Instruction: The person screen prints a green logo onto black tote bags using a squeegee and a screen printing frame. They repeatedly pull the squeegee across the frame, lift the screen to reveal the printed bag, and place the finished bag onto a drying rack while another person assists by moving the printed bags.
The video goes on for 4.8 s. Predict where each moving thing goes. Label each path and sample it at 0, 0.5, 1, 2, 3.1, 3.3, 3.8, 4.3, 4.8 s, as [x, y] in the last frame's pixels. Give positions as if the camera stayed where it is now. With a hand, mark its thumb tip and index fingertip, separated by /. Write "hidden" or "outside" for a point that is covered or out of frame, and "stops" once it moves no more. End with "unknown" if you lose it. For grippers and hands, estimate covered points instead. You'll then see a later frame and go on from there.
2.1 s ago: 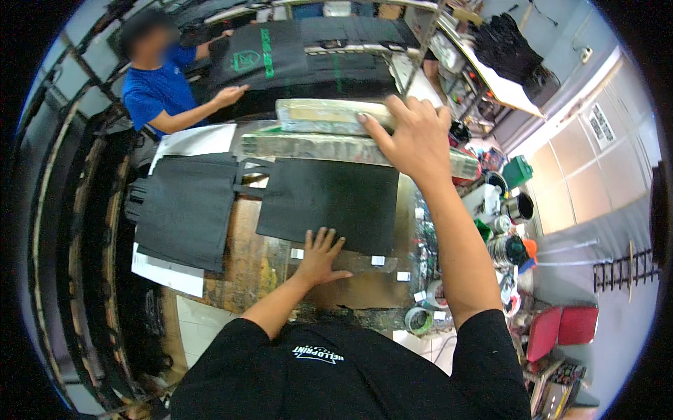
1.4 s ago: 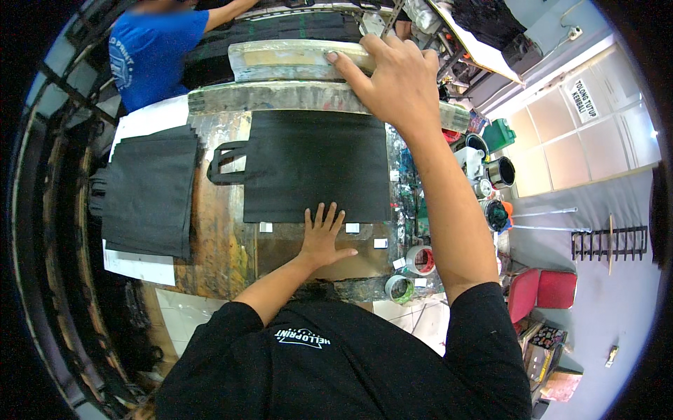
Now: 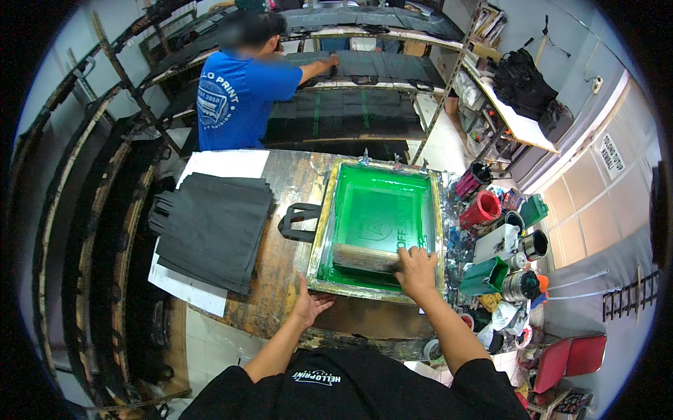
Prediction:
wooden screen printing frame with green mesh: [379, 229] [378, 231] [377, 237] [378, 233] [378, 233] [378, 233] [378, 233] [379, 232] [389, 193]
wooden squeegee: [376, 259] [367, 269] [375, 192] [379, 184] [368, 281] [369, 272] [366, 290] [371, 275] [387, 166]
left hand: [299, 273]/[321, 279] [300, 278]/[317, 286] [298, 286]/[312, 295] [373, 185]/[360, 174] [357, 287]/[342, 278] [359, 280]/[345, 267] [320, 302]/[304, 273] [320, 292]/[303, 266] [310, 211]/[285, 191]
right hand: [397, 276]/[400, 254] [393, 283]/[393, 265] [395, 204]/[396, 184] [399, 195]/[395, 182] [392, 286]/[388, 278] [392, 282]/[389, 271] [387, 305]/[387, 290] [390, 285]/[399, 267] [404, 167]/[430, 165]

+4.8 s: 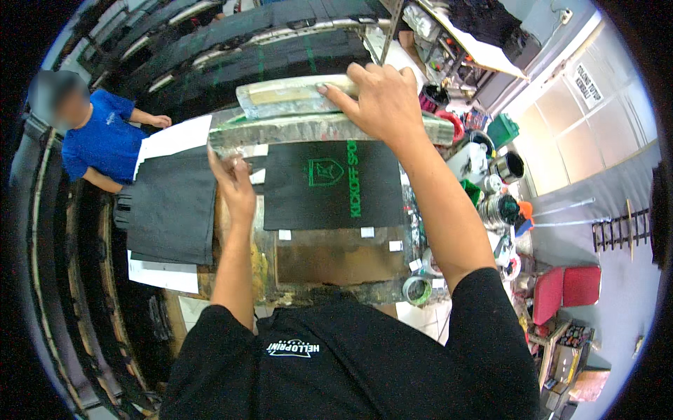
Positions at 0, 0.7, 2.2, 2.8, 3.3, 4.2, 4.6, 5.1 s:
wooden screen printing frame with green mesh: [331, 128] [323, 123] [333, 115] [334, 117] [329, 114] [331, 116] [330, 114] [335, 117]
black tote bag: [333, 185] [328, 182] [151, 87] [151, 87] [151, 87] hidden hidden hidden
black tote bag: [172, 208] [172, 208] [172, 208] [175, 200] [186, 187] [299, 182] [302, 182] [308, 180]
left hand: [245, 164]/[219, 150] [275, 197]/[266, 196] [208, 233]/[186, 225] [209, 236]/[199, 234] [218, 213]/[215, 214] [356, 229]/[345, 200] [345, 254]/[333, 220] [351, 255]/[338, 219]
right hand: [325, 91]/[359, 86] [328, 83]/[359, 80] [333, 83]/[362, 78] stops

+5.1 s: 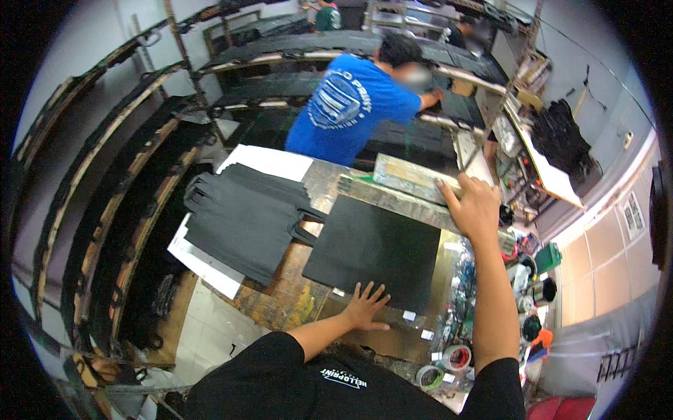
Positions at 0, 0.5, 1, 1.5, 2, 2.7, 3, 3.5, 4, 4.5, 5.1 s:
wooden screen printing frame with green mesh: [421, 208] [423, 207] [422, 207] [420, 213] [399, 237] [396, 246] [395, 247] [393, 253] stops
wooden squeegee: [419, 181] [420, 178] [419, 178] [415, 184] [395, 257] [388, 281] [384, 277] [398, 223] [411, 198] [404, 201] [404, 217]
black tote bag: [373, 252] [387, 257] [394, 258] [392, 260] [327, 229] stops
left hand: [386, 328]/[387, 294] [399, 330]/[399, 295] [405, 336]/[407, 300] [403, 323]/[397, 293] [316, 246]/[345, 251] [322, 277]/[339, 289] [319, 276]/[333, 288] [317, 286]/[332, 298] [314, 281]/[332, 308] [387, 215]/[376, 202] [395, 220]/[384, 211]
right hand: [440, 184]/[459, 189] [436, 179]/[458, 183] [435, 180]/[458, 186] [434, 187]/[454, 189] [414, 273]/[429, 258] [408, 302]/[416, 281] [404, 295]/[410, 275] [416, 241]/[422, 221] [429, 214]/[432, 194] [426, 217]/[426, 198] [423, 232]/[423, 218]

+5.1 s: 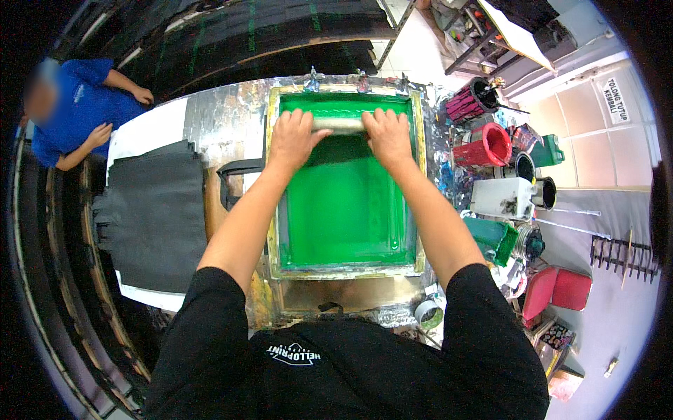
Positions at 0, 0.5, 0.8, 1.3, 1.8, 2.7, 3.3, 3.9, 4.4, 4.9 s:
wooden screen printing frame with green mesh: [346, 184] [346, 184] [346, 184] [346, 184] [351, 186] [358, 127] [357, 116] [366, 115] [366, 111] [354, 118]
wooden squeegee: [340, 125] [343, 245] [339, 252] [340, 260] [341, 264] [350, 105] [351, 99] [347, 89] [338, 101] [336, 111]
black tote bag: [239, 182] [239, 182] [239, 182] [239, 182] [239, 182] [239, 182] [338, 192] [181, 198] [92, 158] [92, 158]
black tote bag: [156, 217] [156, 217] [156, 217] [156, 217] [156, 217] [156, 217] [156, 217] [156, 217] [156, 217] [138, 195]
left hand: [327, 134]/[307, 126] [329, 253]/[311, 247] [326, 258]/[309, 251] [295, 275]/[262, 248] [288, 276]/[263, 249] [283, 233]/[250, 222] [241, 206]/[236, 198] [136, 232]/[119, 241] [216, 253]/[192, 249] [118, 243]/[118, 244]
right hand: [372, 136]/[367, 119] [374, 245]/[370, 239] [372, 251]/[367, 245] [367, 269]/[363, 256] [371, 275]/[366, 260] [383, 110]/[435, 75] [377, 105]/[425, 73] [412, 107]/[454, 81] [407, 115]/[446, 83] [401, 120]/[447, 99]

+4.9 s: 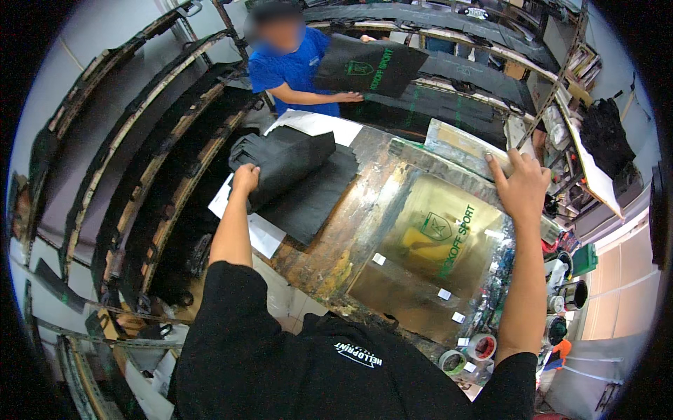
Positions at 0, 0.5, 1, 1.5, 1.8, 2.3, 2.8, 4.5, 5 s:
wooden screen printing frame with green mesh: [468, 181] [462, 180] [465, 182] [465, 182] [469, 182] [470, 178] [471, 183] [443, 228] [442, 232]
wooden squeegee: [470, 150] [467, 150] [469, 151] [465, 151] [470, 152] [471, 146] [471, 149] [430, 242] [454, 183]
black tote bag: [292, 157] [261, 154] [297, 171] [353, 205] [418, 229] [427, 228] [438, 235] [373, 194] [373, 194]
left hand: [259, 168]/[255, 170] [221, 148]/[217, 148] [309, 204]/[309, 205] [405, 243]/[406, 242] [464, 289]/[457, 274] [420, 305]/[434, 270] [441, 318]/[451, 281] [357, 243]/[374, 261] [356, 249]/[370, 266]
right hand: [492, 159]/[512, 162] [494, 160]/[513, 155] [492, 160]/[511, 160] [495, 161]/[512, 156] [496, 162]/[513, 156] [489, 153]/[510, 158] [487, 155]/[510, 159] [449, 263]/[454, 246] [470, 200]/[475, 180]

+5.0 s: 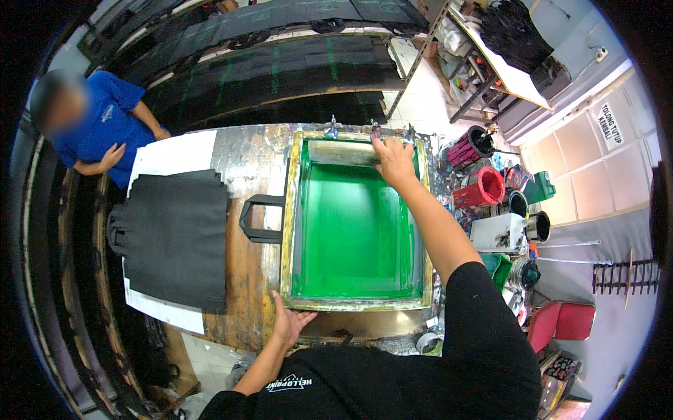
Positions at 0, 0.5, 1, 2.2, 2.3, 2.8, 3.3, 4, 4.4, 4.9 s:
wooden screen printing frame with green mesh: [357, 220] [358, 221] [358, 221] [358, 221] [358, 221] [363, 227] [371, 186] [368, 162] [361, 142] [366, 151]
wooden squeegee: [349, 153] [348, 146] [354, 149] [349, 287] [349, 290] [350, 294] [364, 184] [369, 158] [366, 136] [363, 144]
black tote bag: [262, 218] [262, 218] [262, 218] [262, 218] [262, 218] [262, 218] [262, 218] [358, 217] [346, 199] [281, 219]
left hand: [271, 290]/[297, 288] [314, 200]/[297, 188] [344, 155]/[326, 146] [312, 300]/[285, 270] [303, 300]/[278, 271] [296, 303]/[272, 276] [283, 232]/[252, 212] [336, 270]/[337, 262] [305, 218]/[307, 202] [229, 245]/[233, 237]
right hand: [377, 165]/[375, 140] [383, 157]/[378, 135] [382, 162]/[378, 145] [375, 297]/[371, 285] [375, 299]/[370, 287] [382, 302]/[383, 284] [392, 190]/[429, 171] [395, 163]/[429, 143] [389, 141]/[423, 114] [397, 153]/[429, 131]

